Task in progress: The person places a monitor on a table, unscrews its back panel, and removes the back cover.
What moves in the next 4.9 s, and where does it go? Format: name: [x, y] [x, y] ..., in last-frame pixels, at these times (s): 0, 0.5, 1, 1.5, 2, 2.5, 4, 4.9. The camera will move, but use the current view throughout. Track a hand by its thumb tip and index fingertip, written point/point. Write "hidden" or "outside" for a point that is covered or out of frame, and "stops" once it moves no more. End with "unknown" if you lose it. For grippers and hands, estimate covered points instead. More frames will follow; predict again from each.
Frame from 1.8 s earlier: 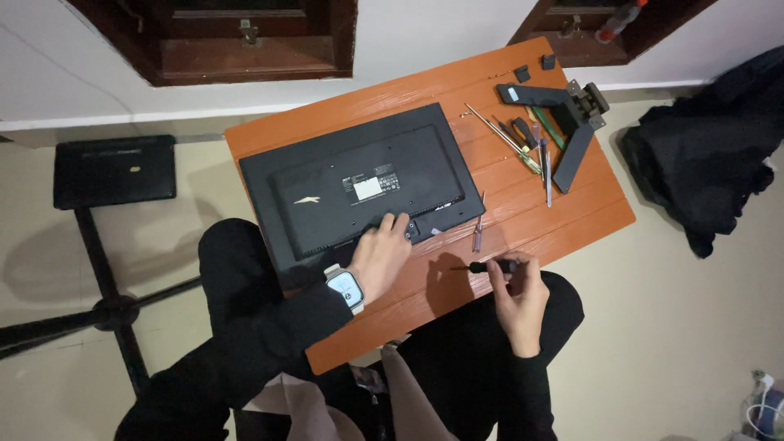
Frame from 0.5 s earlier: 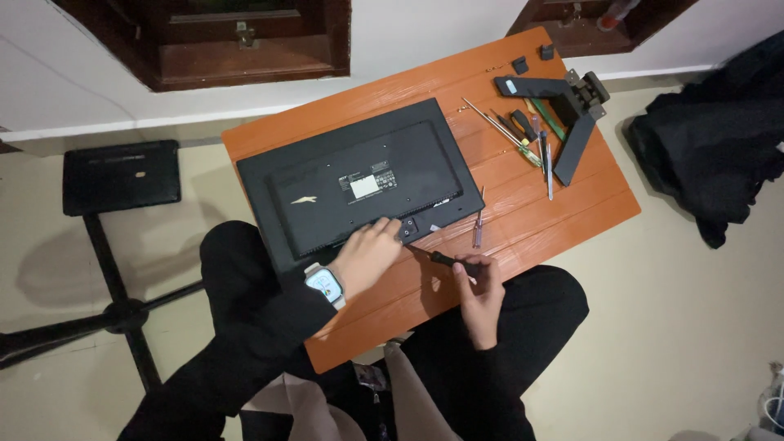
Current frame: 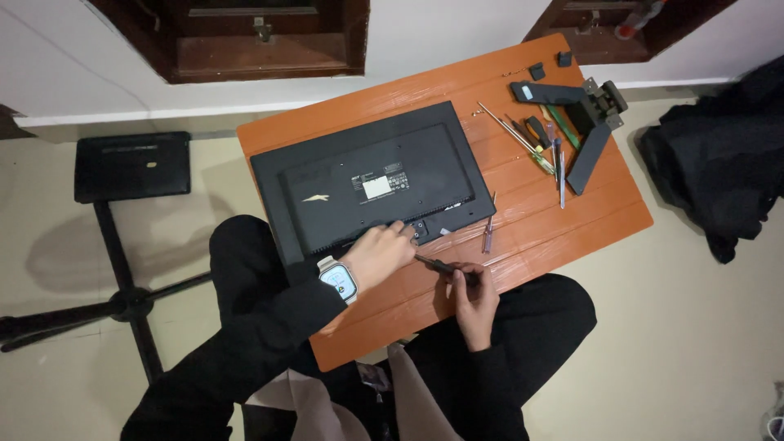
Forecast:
black-handled screwdriver: [443, 267] [446, 267] [447, 267] [441, 276] [437, 268] [452, 247] stops
metal tweezers: [561, 180] [561, 180] [561, 180] [561, 180] [561, 180] [563, 198] [473, 282] [447, 270]
left hand: [404, 249]/[402, 252] [402, 245]/[401, 253] [395, 252]/[399, 260] [385, 276]/[393, 258] [382, 278]/[383, 263] [383, 275]/[379, 262] [441, 287]/[436, 274] [402, 290]/[389, 258]
right hand: [456, 269]/[461, 268] [460, 269]/[464, 269] [462, 270]/[466, 268] [451, 276]/[456, 274] [454, 256]/[457, 256] [559, 217]/[566, 217] [516, 290]/[510, 291] [444, 277]/[447, 269]

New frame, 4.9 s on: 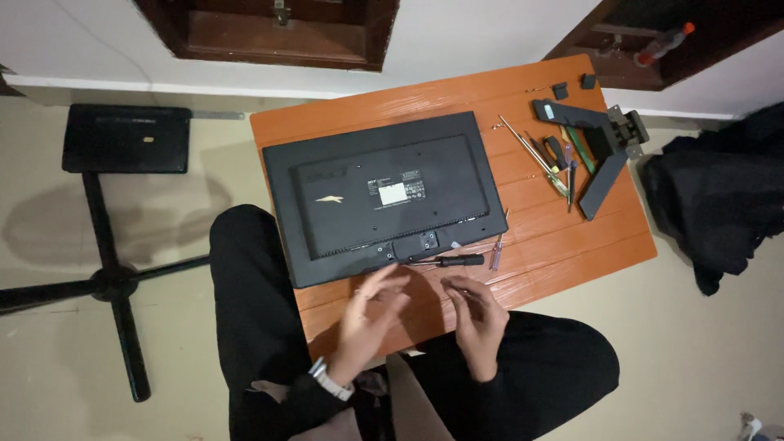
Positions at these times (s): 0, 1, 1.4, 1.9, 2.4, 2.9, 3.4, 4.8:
metal tweezers: [458, 289] [423, 258] [423, 260] [441, 259] [551, 201] [563, 131] [552, 121] [550, 111]
left hand: [404, 300]/[394, 266] [347, 289]/[337, 262] [348, 290]/[338, 263] [349, 290]/[338, 264] [350, 282]/[339, 255] [350, 280]/[340, 253] [351, 283]/[346, 257] [351, 280]/[342, 261]
right hand: [449, 292]/[453, 283] [427, 264]/[424, 265] [436, 264]/[426, 266] [450, 256]/[447, 262] [563, 207]/[566, 209] [555, 125]/[555, 133] [550, 116]/[551, 128] [552, 113]/[548, 119]

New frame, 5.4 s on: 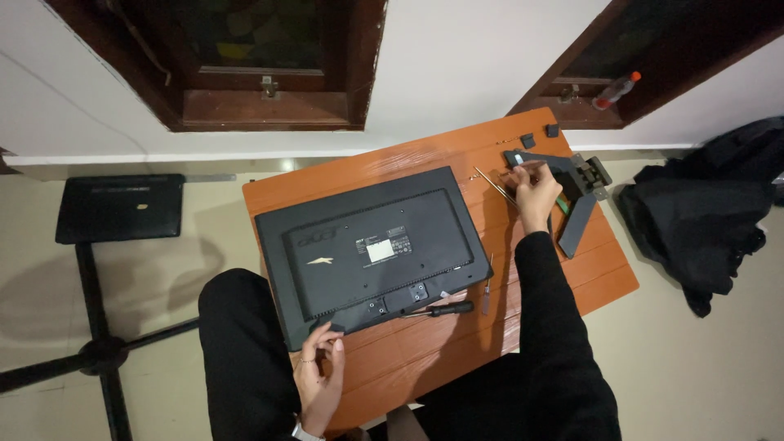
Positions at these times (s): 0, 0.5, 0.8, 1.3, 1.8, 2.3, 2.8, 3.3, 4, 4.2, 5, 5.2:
small purple-handled screwdriver: [486, 292] [486, 292] [486, 292] [486, 292] [486, 292] [486, 292] [486, 292] [486, 292] [486, 292] [486, 292] [463, 302] [471, 304]
metal tweezers: [519, 167] [514, 165] [493, 165] [508, 165] [516, 179] [566, 190] [658, 266] [643, 268] [544, 253] [543, 275] stops
long yellow-green-handled screwdriver: [496, 186] [496, 186] [496, 186] [496, 186] [501, 185] [520, 213] stops
left hand: [339, 343]/[329, 324] [339, 345]/[330, 326] [339, 345]/[330, 325] [337, 343]/[330, 323] [333, 342]/[325, 321] [325, 348]/[323, 320] [309, 348]/[310, 317] [308, 334]/[298, 313] [335, 323]/[268, 295] stops
right hand: [520, 165]/[520, 171] [510, 165]/[513, 167] [483, 168]/[489, 174] [504, 164]/[506, 168] [513, 177]/[511, 182] [562, 184]/[563, 186] [652, 257]/[642, 256] [639, 258]/[627, 263] [530, 264]/[545, 265] [512, 276]/[521, 278] [456, 309]/[465, 297] [473, 306]/[475, 299]

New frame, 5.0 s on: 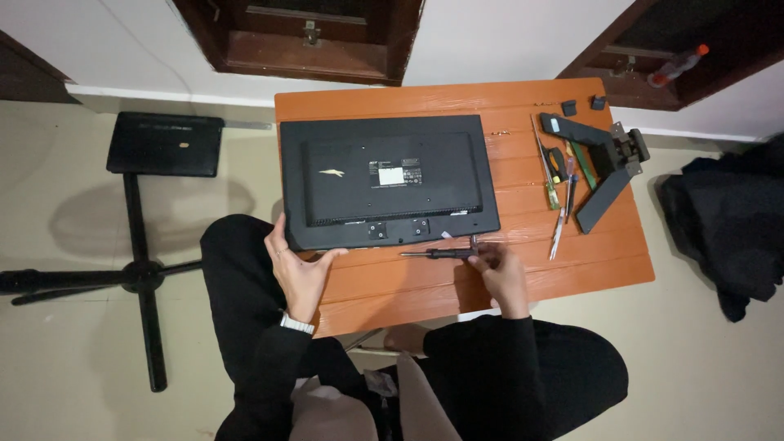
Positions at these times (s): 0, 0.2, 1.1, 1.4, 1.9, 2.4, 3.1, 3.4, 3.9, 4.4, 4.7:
small purple-handled screwdriver: [474, 247] [482, 253] [434, 272] [443, 264] [450, 263] [449, 261] [442, 262] [456, 257] [441, 258] [435, 259] [433, 254]
left hand: [347, 250]/[281, 212] [347, 250]/[280, 212] [371, 143]/[351, 115] [413, 133]/[402, 111] [413, 124]/[400, 116] [413, 122]/[396, 115] [410, 126]/[396, 118] [410, 127]/[395, 117] [411, 128]/[394, 119] [408, 132]/[392, 124] [408, 132]/[391, 125]
right hand: [466, 260]/[477, 250] [484, 260]/[487, 254] [442, 286]/[440, 280] [444, 281]/[445, 273] [443, 282]/[443, 271] [443, 285]/[447, 271] [435, 295]/[441, 272] [454, 278]/[452, 264] [430, 283]/[434, 276] [431, 270]/[423, 274] [430, 273]/[425, 273]

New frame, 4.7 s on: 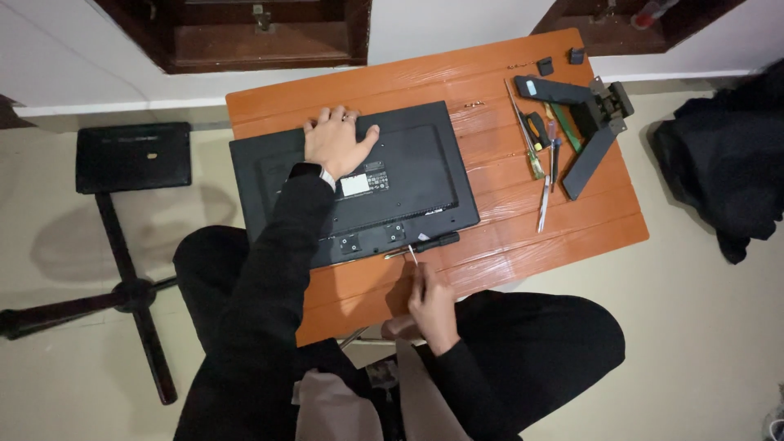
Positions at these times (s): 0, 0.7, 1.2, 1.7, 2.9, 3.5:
black monitor back cover: [354, 189] [358, 199] [352, 207] stops
monitor body with circuit board: [354, 189] [358, 199] [353, 208] stops
left hand: [376, 128]/[358, 121] [375, 138]/[356, 128] [373, 148]/[354, 134] [372, 151]/[352, 136] [369, 144]/[347, 131] [381, 148]/[351, 137]
right hand: [418, 275]/[414, 275] [420, 286]/[421, 292] [427, 300]/[419, 286] [413, 296]/[416, 291] [422, 274]/[422, 265] [424, 280]/[424, 275]

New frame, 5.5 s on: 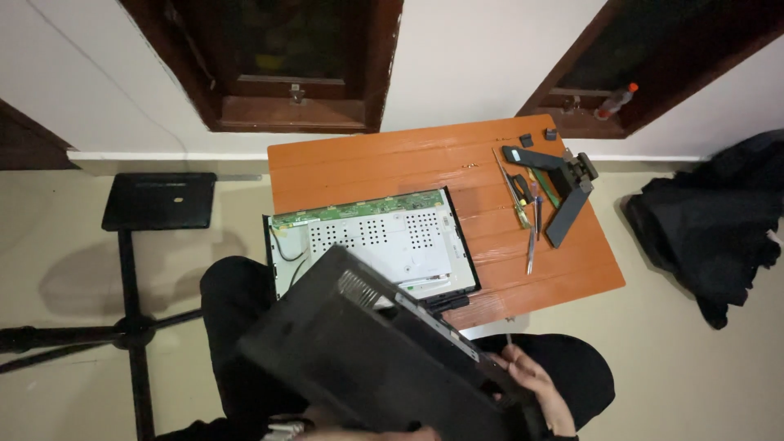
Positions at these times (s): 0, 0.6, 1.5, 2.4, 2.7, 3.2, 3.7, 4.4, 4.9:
black monitor back cover: [392, 365] [457, 295] [443, 250] [433, 244] [428, 243] [444, 229] [478, 246] [518, 254] [545, 273]
small purple-handled screwdriver: [510, 343] [591, 346] [593, 352] [583, 320] [584, 323] [611, 325] [607, 324] [592, 317] [603, 320]
left hand: [388, 385]/[432, 389] [409, 364]/[415, 330] [378, 314]/[357, 271] [364, 312]/[346, 271] [360, 315]/[342, 271] [363, 327]/[341, 272] [397, 377]/[361, 298] [415, 385]/[395, 333] [472, 427]/[465, 348]
right hand: [511, 365]/[507, 353] [566, 351]/[582, 352] [553, 343]/[579, 360] [531, 326]/[572, 338] [529, 323]/[572, 340] [551, 326]/[591, 345] [560, 328]/[596, 342] [558, 326]/[582, 341] [578, 315]/[586, 344]

